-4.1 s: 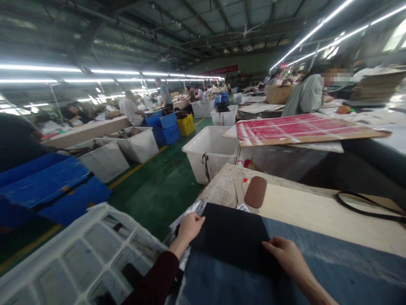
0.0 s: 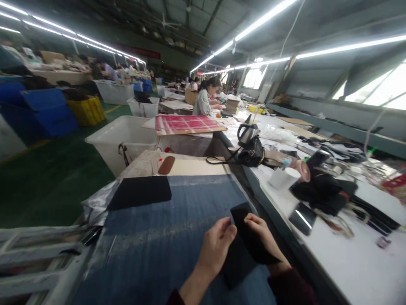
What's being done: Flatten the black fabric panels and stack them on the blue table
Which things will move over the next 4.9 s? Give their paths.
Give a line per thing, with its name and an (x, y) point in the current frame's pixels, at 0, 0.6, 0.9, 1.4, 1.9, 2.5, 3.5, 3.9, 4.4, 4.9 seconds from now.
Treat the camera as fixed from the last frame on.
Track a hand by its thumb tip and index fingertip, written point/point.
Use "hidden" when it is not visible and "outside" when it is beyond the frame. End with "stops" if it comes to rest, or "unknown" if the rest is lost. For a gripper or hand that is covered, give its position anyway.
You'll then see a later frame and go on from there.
black fabric panel: (250, 233) (207, 247) (186, 259) (176, 255) (149, 212) (145, 188) stops
left hand: (235, 227)/(237, 218) (204, 243)/(209, 247) (162, 240)/(164, 239) (143, 272)/(141, 281) (122, 207)/(122, 213) (118, 187)/(118, 192) (119, 186)/(118, 192) (119, 186)/(118, 192) (119, 184)/(123, 181) (138, 190)/(141, 187)
right hand: (246, 221)/(248, 226) (211, 252)/(207, 236) (204, 247)/(204, 245) unknown

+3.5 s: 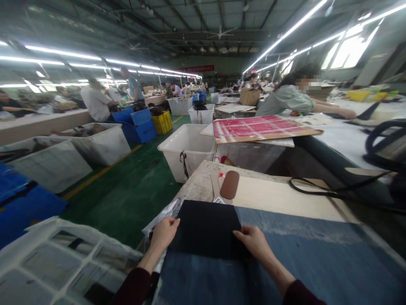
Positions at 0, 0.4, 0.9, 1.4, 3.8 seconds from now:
left hand: (179, 218)/(177, 226) (179, 218)/(177, 226) (180, 219)/(184, 214) (202, 236)/(205, 230) unknown
right hand: (236, 231)/(241, 240) (236, 232)/(241, 239) (236, 233)/(241, 239) (249, 236)/(251, 239) unknown

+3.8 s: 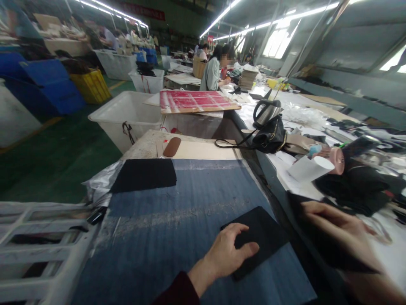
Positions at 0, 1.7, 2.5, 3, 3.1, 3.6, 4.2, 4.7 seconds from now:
black fabric panel: hidden (136, 189) (142, 169) stops
left hand: (253, 247)/(248, 231) (117, 188)/(110, 198) (119, 169)/(118, 173) stops

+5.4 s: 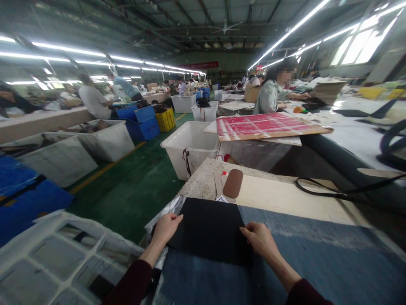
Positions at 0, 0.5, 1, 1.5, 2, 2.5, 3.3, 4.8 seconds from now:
left hand: (182, 215)/(178, 223) (180, 215)/(177, 222) (180, 215)/(177, 222) (180, 217)/(178, 214) (206, 229)/(209, 223) stops
right hand: (242, 228)/(244, 236) (241, 227)/(244, 237) (241, 227)/(244, 237) (241, 227)/(244, 236) (242, 227)/(246, 231) (236, 216)/(236, 213) (237, 216)/(235, 215) (235, 217)/(238, 221)

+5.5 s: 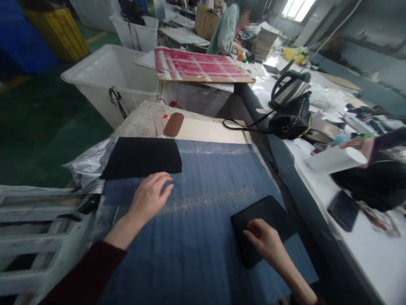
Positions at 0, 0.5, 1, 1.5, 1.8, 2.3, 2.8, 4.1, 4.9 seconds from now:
black fabric panel: (266, 225) (274, 232) (301, 237) (348, 245) (227, 251) (162, 208) (145, 184) (144, 155) (143, 157)
left hand: (171, 186)/(172, 182) (241, 257)/(248, 247) (251, 252)/(253, 241) (272, 255)/(265, 239) (221, 244)/(223, 248) (133, 200)/(138, 198) (115, 175)/(102, 188) (110, 151)/(108, 158) (108, 151)/(107, 158)
right hand: (247, 230)/(249, 230) (257, 238)/(253, 238) unknown

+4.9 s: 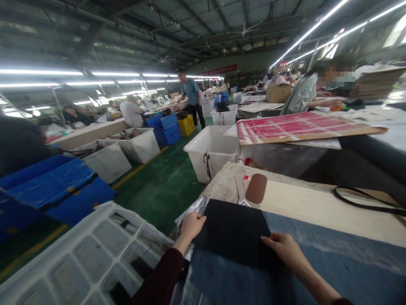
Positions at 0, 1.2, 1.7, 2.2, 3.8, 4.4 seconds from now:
left hand: (205, 217)/(202, 222) outside unknown

